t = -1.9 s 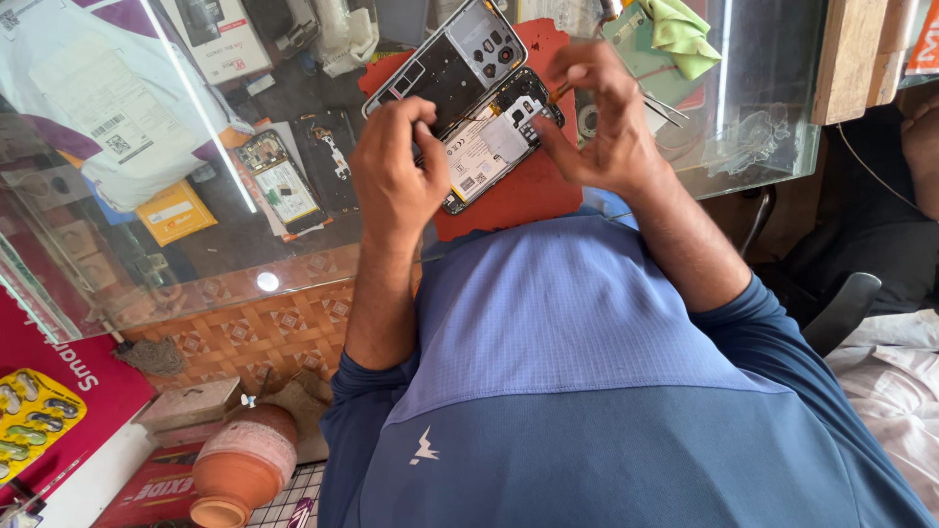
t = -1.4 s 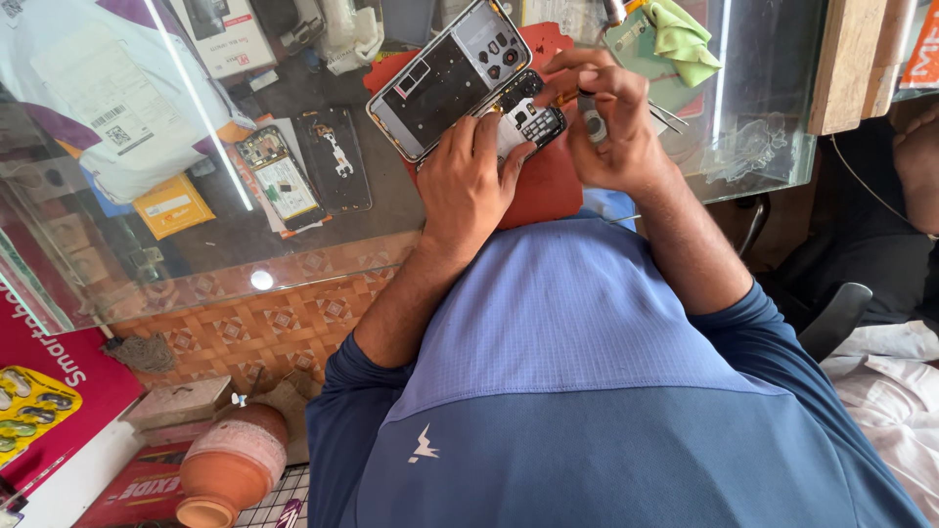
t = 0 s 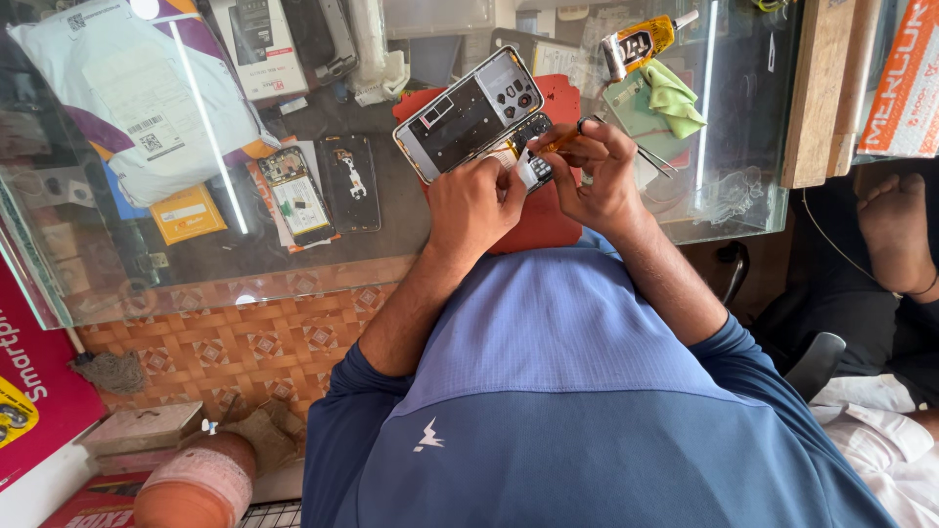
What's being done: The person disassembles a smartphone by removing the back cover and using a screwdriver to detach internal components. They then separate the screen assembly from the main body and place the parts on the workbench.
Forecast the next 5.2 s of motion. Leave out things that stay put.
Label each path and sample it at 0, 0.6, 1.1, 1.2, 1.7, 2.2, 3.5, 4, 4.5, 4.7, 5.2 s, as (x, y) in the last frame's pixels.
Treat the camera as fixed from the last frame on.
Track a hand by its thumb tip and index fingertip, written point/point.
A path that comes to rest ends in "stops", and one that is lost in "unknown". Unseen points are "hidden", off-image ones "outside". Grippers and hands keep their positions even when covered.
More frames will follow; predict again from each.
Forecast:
orange precision screwdriver: (560, 141) (536, 158) (523, 202) (522, 215) (509, 236) (574, 152) (557, 151) (545, 160) (553, 151) (550, 161) (575, 160)
left hand: (518, 168)/(500, 187) (512, 169)/(497, 180) (522, 176)/(504, 163) (515, 170)/(503, 165) (525, 172)/(507, 160) (526, 166)/(502, 173) (519, 165)/(500, 163) (521, 170)/(502, 157) (522, 170)/(510, 175) (525, 166)/(508, 157) (519, 164)/(513, 158)
right hand: (551, 157)/(585, 125) (545, 171)/(553, 165) (536, 182)/(523, 168) (542, 198)/(522, 183) (544, 238)/(518, 222) (556, 161)/(598, 122) (541, 159)/(573, 133) (542, 170)/(548, 157) (532, 161)/(556, 132) (551, 171)/(547, 138) (570, 161)/(559, 152)

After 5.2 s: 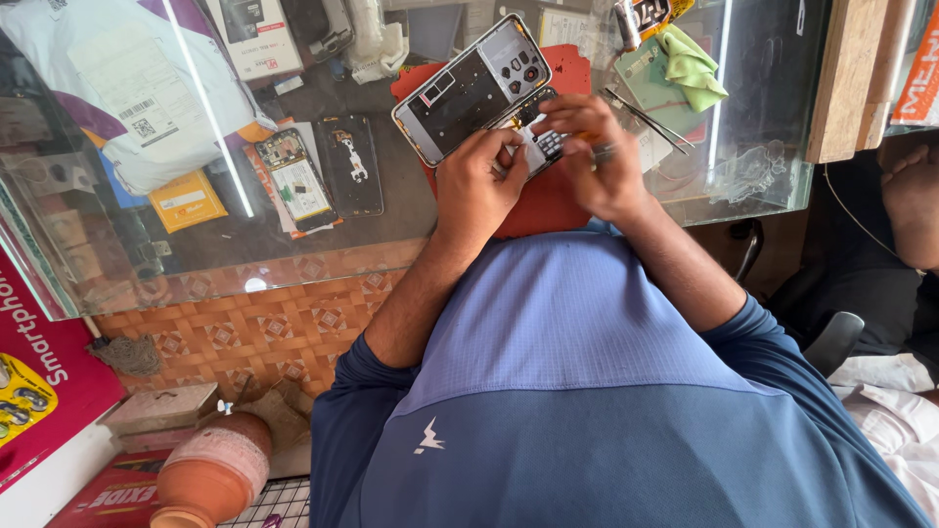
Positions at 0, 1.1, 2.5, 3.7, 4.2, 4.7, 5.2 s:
orange precision screwdriver: (581, 144) (520, 152) (573, 135) (558, 120) (548, 50) (602, 86) (588, 103)
right hand: (576, 144)/(565, 135) (523, 154)/(558, 139) (575, 137)/(584, 119) (566, 123)/(583, 102) (545, 79)/(546, 59) (584, 99)/(628, 60) (574, 116)/(610, 94)

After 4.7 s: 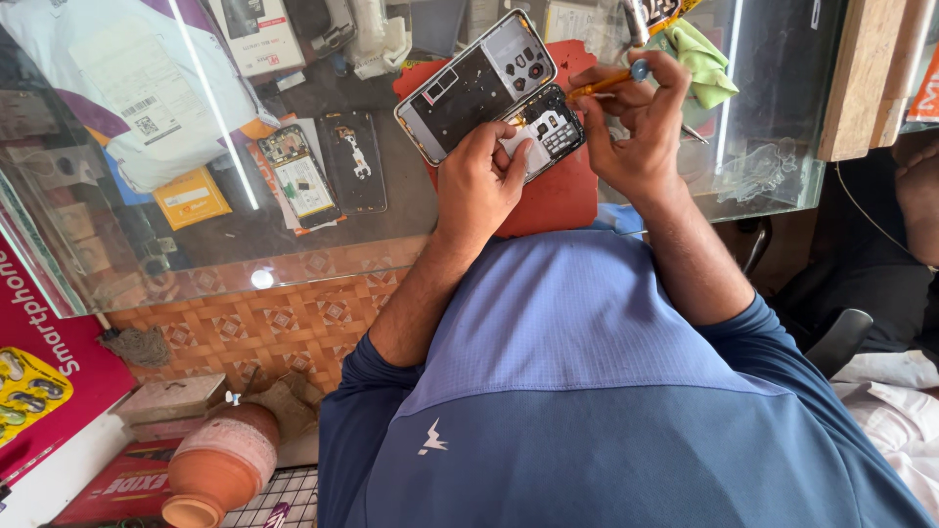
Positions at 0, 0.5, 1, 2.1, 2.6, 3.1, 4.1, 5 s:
orange precision screwdriver: (606, 82) (591, 100) (584, 87) (582, 89) (597, 69) (583, 70) (574, 80) (552, 82)
right hand: (588, 96)/(632, 55) (578, 113)/(614, 90) (555, 99)/(590, 80) (560, 110)/(601, 74) (583, 91)/(637, 38) (564, 89)/(611, 60) (559, 98)/(601, 73) (545, 99)/(558, 75)

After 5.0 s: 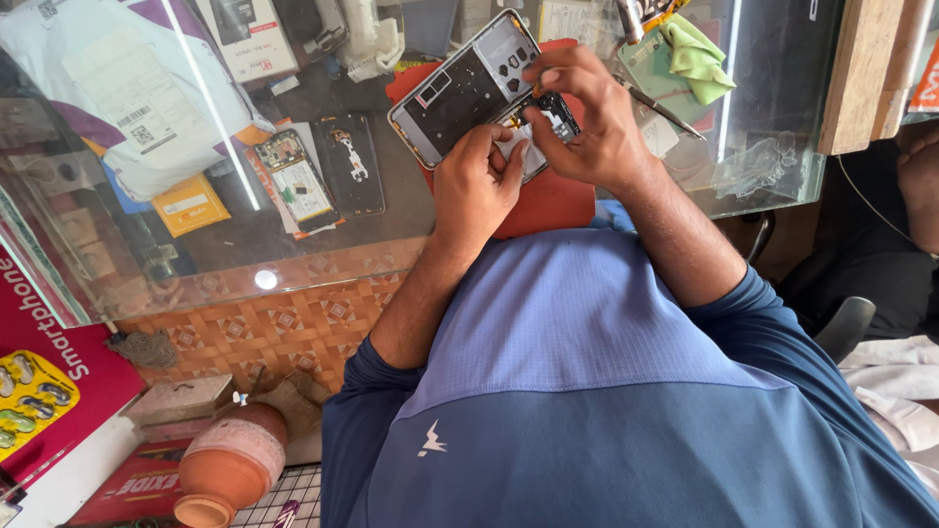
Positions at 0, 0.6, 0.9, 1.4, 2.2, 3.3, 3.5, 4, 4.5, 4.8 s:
orange precision screwdriver: (546, 84) (560, 81) (564, 76) (562, 80) (542, 98) (554, 80) (550, 77) (565, 67) (562, 72) (552, 83)
left hand: (526, 143)/(509, 140) (527, 144)/(509, 140) (527, 145)/(509, 141) (528, 143)/(509, 141) (529, 147)/(512, 144) (531, 151)/(508, 133) (535, 153)/(505, 134) (544, 155)/(507, 134) (536, 151)/(515, 162) (536, 151)/(514, 166)
right hand: (539, 99)/(551, 77) (549, 93)/(583, 64) (545, 91)/(586, 62) (550, 94)/(588, 64) (543, 115)/(552, 94) (544, 93)/(572, 64) (559, 97)/(578, 65) (546, 86)/(579, 46) (554, 94)/(588, 47) (550, 99)/(577, 56)

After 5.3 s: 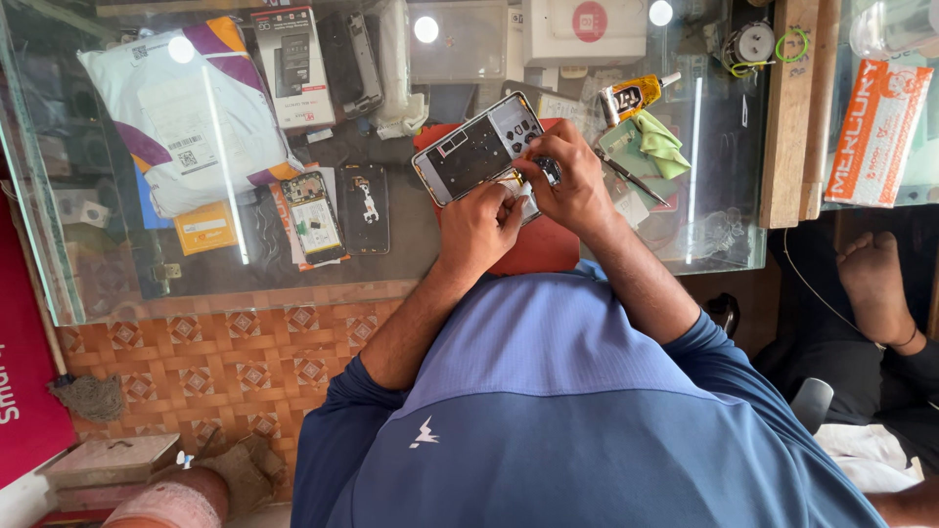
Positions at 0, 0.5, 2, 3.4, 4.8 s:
orange precision screwdriver: (534, 157) (528, 162) (528, 149) (576, 128) (560, 133)
right hand: (519, 162)/(535, 143) (524, 175)/(531, 151) (529, 156)/(525, 121) (563, 142)/(600, 118) (559, 152)/(578, 122)

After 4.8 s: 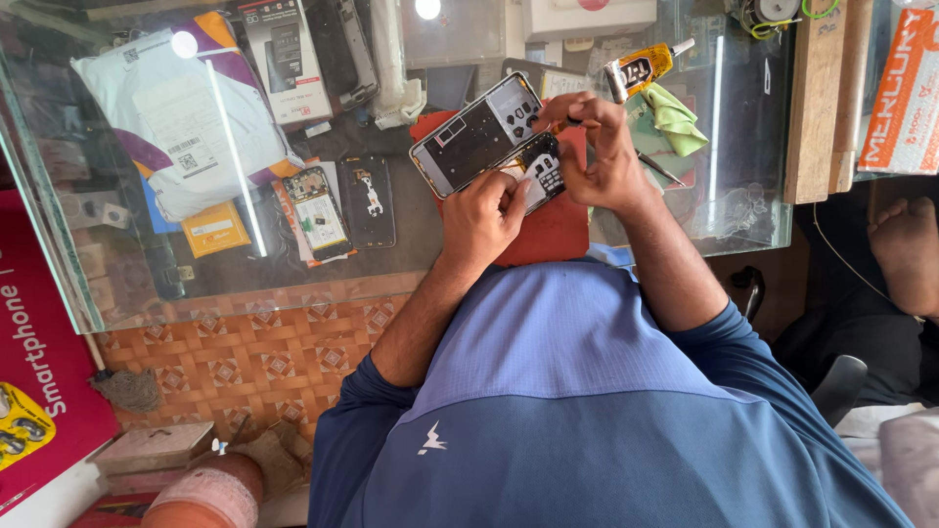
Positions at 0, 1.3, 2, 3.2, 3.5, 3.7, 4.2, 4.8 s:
orange precision screwdriver: (562, 122) (614, 100) (600, 114) stops
phone back cover with camera cutouts: (478, 133) (478, 133) (478, 133) (478, 126) (480, 124) (479, 124) (411, 115) (355, 115)
opened smartphone body with battery: (518, 186) (518, 186) (518, 186) (518, 186) (518, 186) (502, 185) (496, 183) (491, 173)
black motherboard cover plate with grey flap: (541, 169) (538, 170) (453, 143) (470, 134) (466, 138) (464, 137) (405, 126) (347, 129)
left hand: (527, 182)/(510, 195) (536, 171)/(515, 172) (475, 160)/(454, 154) (496, 174)/(483, 125) (474, 168)/(458, 112) (470, 161)/(455, 111) (416, 154)/(384, 121) (367, 104)/(338, 82)
right hand: (563, 139)/(580, 108) (599, 116)/(654, 74) (605, 127)/(605, 102) (594, 139)/(601, 113) (538, 221)/(545, 160) (522, 231)/(540, 155) (528, 207)/(527, 161) (531, 185)/(520, 149)

